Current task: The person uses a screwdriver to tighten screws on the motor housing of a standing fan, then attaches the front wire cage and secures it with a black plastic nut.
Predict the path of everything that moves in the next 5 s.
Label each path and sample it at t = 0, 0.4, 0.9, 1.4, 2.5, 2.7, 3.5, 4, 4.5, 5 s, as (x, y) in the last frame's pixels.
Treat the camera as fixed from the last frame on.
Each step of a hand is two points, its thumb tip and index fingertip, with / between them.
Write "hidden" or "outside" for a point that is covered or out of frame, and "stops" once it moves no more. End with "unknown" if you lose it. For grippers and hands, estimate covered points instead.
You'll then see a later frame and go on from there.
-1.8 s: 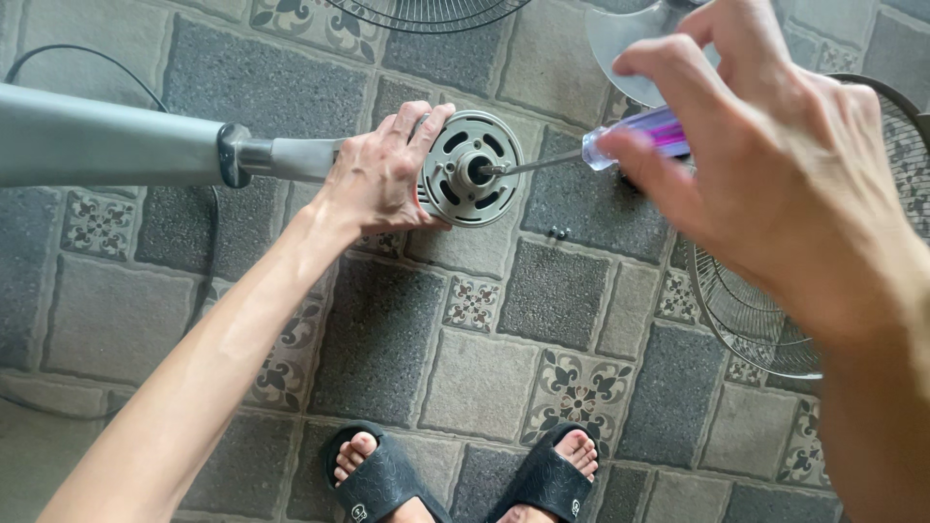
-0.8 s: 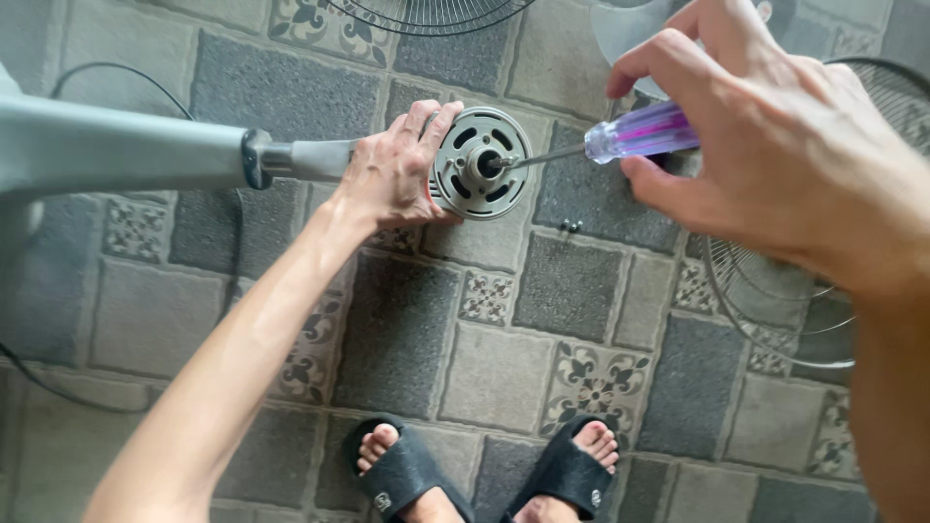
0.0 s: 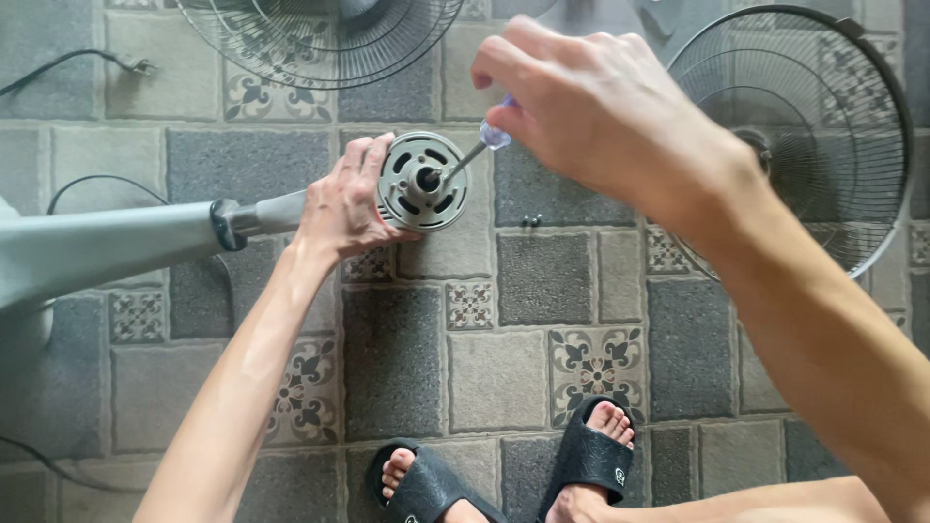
purple-handled screwdriver: (496, 132) (508, 134) (524, 129) (511, 141) (529, 141) (529, 147) (527, 141) (532, 141) (536, 126) (529, 130)
small metal screw: (443, 185) (458, 181) (472, 175) (464, 176) (441, 182) (440, 184) (448, 180) (469, 172) (476, 170) (466, 176)
left hand: (418, 245)/(383, 131) (425, 236)/(392, 129) (422, 238)/(387, 126) (430, 233)/(387, 124) (422, 226)/(396, 122) (429, 222)/(397, 120) (434, 220)/(404, 114) (421, 217)/(405, 110) (439, 226)/(403, 114) (425, 222)/(403, 111)
right hand: (488, 118)/(491, 82) (533, 136)/(505, 103) (518, 128)/(526, 86) (498, 117)/(527, 74) (523, 118)/(545, 77) (554, 163)/(527, 94) (525, 155)/(519, 94) (556, 154)/(526, 114) (566, 127)/(529, 83) (514, 137)/(516, 58)

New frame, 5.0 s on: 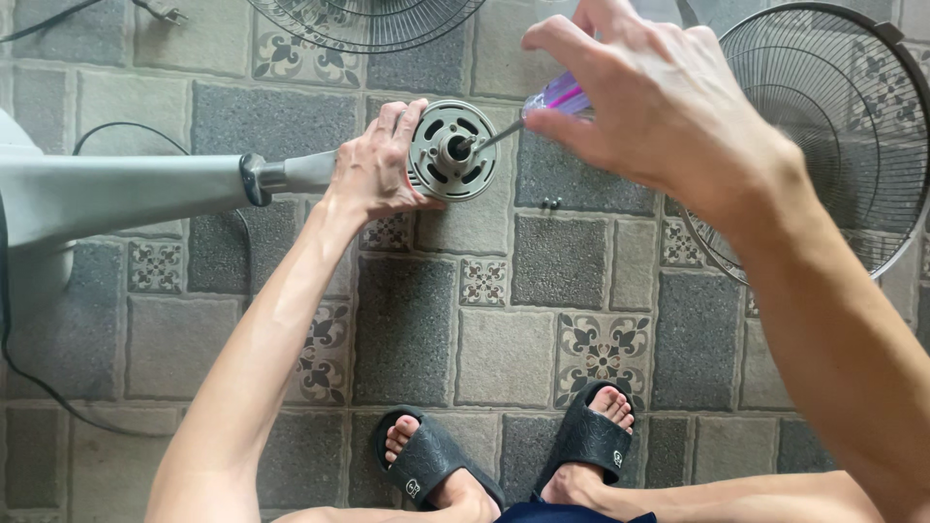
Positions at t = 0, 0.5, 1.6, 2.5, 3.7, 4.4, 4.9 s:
right hand: (525, 113)/(533, 34) (543, 86)/(560, 59) (530, 106)/(541, 49) (558, 130)/(547, 66) (574, 134)/(548, 74) (550, 125)/(549, 69) (539, 135)/(562, 107)

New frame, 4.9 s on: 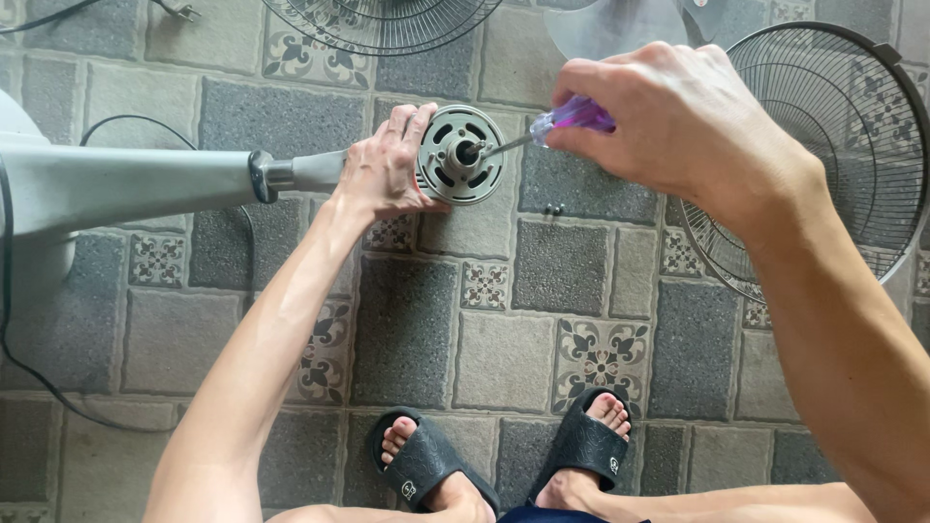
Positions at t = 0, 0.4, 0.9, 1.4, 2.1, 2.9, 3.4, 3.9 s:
purple-handled screwdriver: (548, 129) (547, 126) (551, 121) (553, 114) (774, 130) (736, 166) (756, 184) (780, 188)
small metal screw: (548, 209) (548, 209) (548, 209) (548, 209) (548, 209) (569, 190) (585, 176) (575, 185)
small metal screw: (482, 154) (481, 153) (483, 151) (483, 150) (503, 140) stops
left hand: (431, 203)/(428, 98) (437, 206)/(426, 97) (432, 200)/(426, 92) (439, 205)/(429, 98) (450, 198)/(425, 63) (535, 202)/(533, 200) (556, 183)/(559, 174) (562, 189)/(563, 179)
right hand: (551, 139)/(574, 111) (546, 125)/(578, 97) (556, 113)/(587, 94) (559, 97)/(594, 79) (795, 133)/(810, 100) (767, 162)/(760, 155) (805, 175)/(785, 166) (862, 179)/(845, 166)

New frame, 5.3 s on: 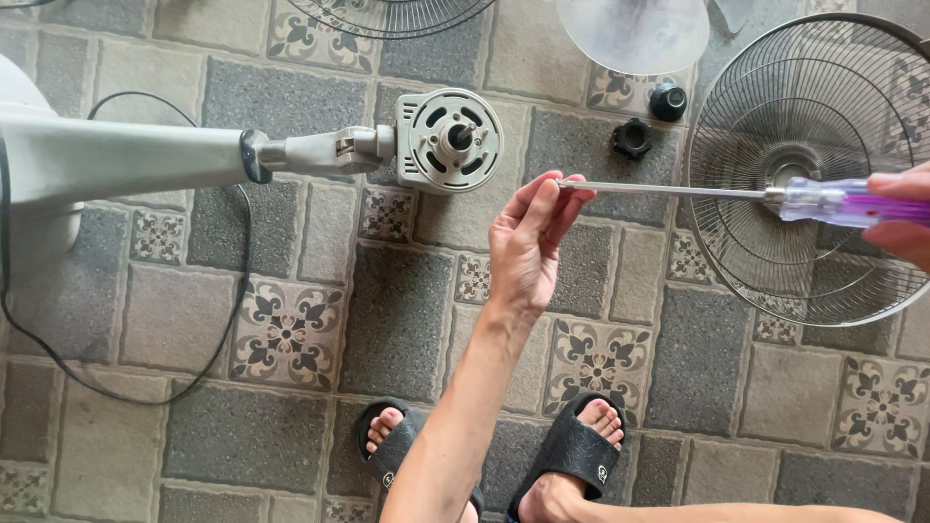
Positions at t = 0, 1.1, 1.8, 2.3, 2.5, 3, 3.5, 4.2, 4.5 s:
purple-handled screwdriver: (792, 199) (689, 169) (679, 82) (623, 82) (599, 80) (555, 81) (482, 89) (482, 81) (475, 65)
small metal screw: (564, 185) (482, 147) (474, 103) (457, 112) (441, 113) (416, 116) (388, 104) (400, 122) (414, 116)
left hand: (550, 189)/(554, 177) (465, 187)/(473, 160) (410, 175)/(424, 83) (413, 173)/(425, 83) (411, 172)/(425, 84) (409, 170)/(427, 85) (416, 169)/(427, 85) (410, 164)/(421, 76) (439, 173)/(412, 75)
right hand: (863, 229)/(860, 199) (735, 197)/(742, 159) (734, 95)/(741, 63) (670, 94)/(666, 50) (643, 96)/(635, 48) (596, 96)/(579, 57) (524, 115)/(498, 78) (492, 51)/(559, 37) (482, 79)/outside

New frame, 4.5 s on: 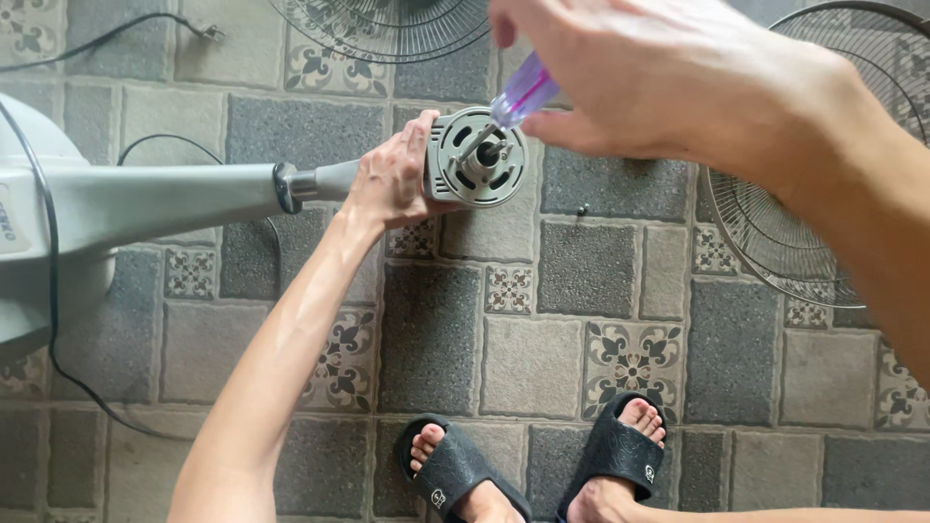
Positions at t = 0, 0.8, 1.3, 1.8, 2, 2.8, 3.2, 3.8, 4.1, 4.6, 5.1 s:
purple-handled screwdriver: (511, 106) (518, 107) (529, 118) (528, 122) (527, 120) (526, 113) (521, 118) (519, 117) (523, 114) (529, 120) (517, 111)
left hand: (452, 199)/(425, 108) (453, 199)/(428, 107) (451, 202)/(425, 108) (441, 191)/(428, 103) (454, 198)/(427, 104) (442, 186)/(425, 103) (435, 185)/(428, 101) (432, 186)/(426, 101) (410, 175)/(426, 102) (424, 175)/(429, 100) (417, 179)/(429, 102)
right hand: (519, 119)/(519, 32) (531, 107)/(542, 55) (527, 135)/(527, 67) (550, 135)/(575, 79) (530, 124)/(566, 71) (526, 65)/(583, 59) (532, 123)/(570, 74) (538, 118)/(585, 76) (533, 135)/(573, 59) (515, 62)/(574, 63) (527, 109)/(571, 65)

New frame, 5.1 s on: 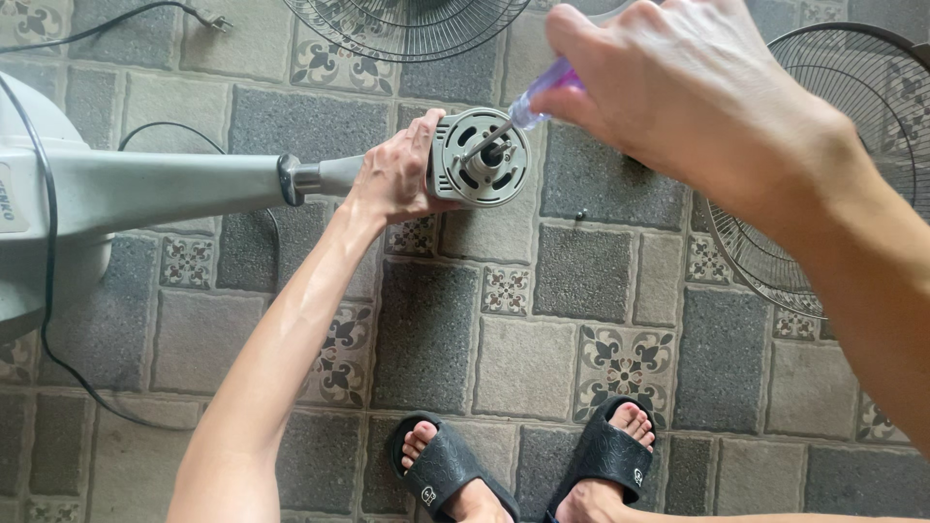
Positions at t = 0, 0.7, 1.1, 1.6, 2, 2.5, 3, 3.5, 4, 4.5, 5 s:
right hand: (538, 108)/(581, 66) (529, 117)/(593, 98) (533, 128)/(566, 79) (551, 138)/(548, 71) (524, 134)/(572, 74) (512, 80)/(570, 58) (543, 74)/(594, 76) (529, 92)/(596, 89) (540, 132)/(585, 90) (546, 140)/(551, 84) (546, 151)/(566, 86)

